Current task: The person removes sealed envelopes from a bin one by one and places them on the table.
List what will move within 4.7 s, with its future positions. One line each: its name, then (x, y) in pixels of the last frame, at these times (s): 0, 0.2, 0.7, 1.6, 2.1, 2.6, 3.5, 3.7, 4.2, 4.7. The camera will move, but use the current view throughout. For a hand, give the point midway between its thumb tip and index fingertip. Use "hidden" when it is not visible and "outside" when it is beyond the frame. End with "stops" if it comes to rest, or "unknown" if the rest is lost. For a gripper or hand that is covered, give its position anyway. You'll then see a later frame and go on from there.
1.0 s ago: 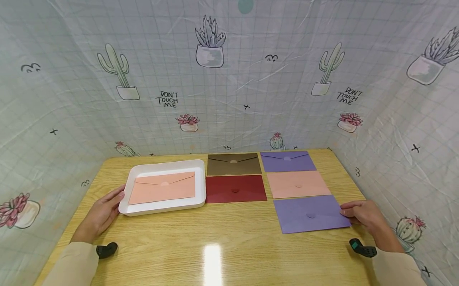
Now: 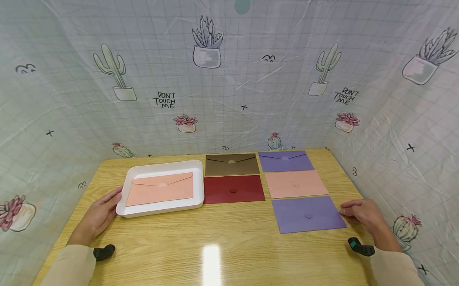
right hand: (340, 210) (337, 207) (320, 203) (291, 193) (279, 189) (264, 186) (243, 181) (238, 181) (224, 181) (211, 182)

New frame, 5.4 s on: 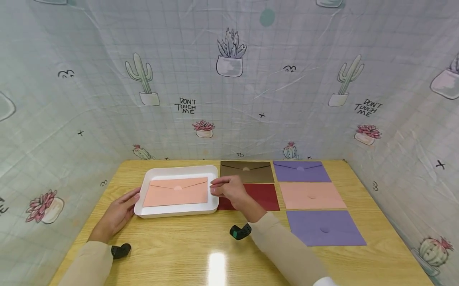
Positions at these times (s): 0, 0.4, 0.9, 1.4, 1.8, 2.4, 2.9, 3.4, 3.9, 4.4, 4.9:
pink envelope: (176, 191) (176, 191) (176, 191) (176, 191) (176, 190) (176, 187) (178, 184) (182, 183) (195, 187) (210, 192) (224, 197)
right hand: (209, 187) (201, 187) (198, 184) (198, 182) (201, 182) (200, 184) (203, 181) (211, 181) (226, 185) (242, 190) (257, 196)

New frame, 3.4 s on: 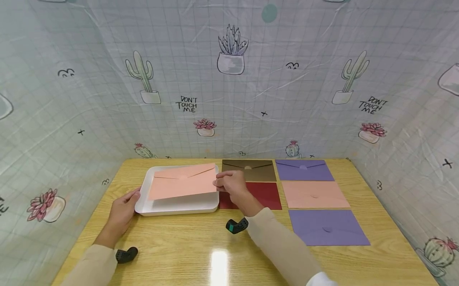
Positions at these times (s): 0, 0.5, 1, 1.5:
pink envelope: (184, 182) (196, 186) (211, 191) (225, 196)
right hand: (212, 180) (228, 184) (244, 189) (259, 195)

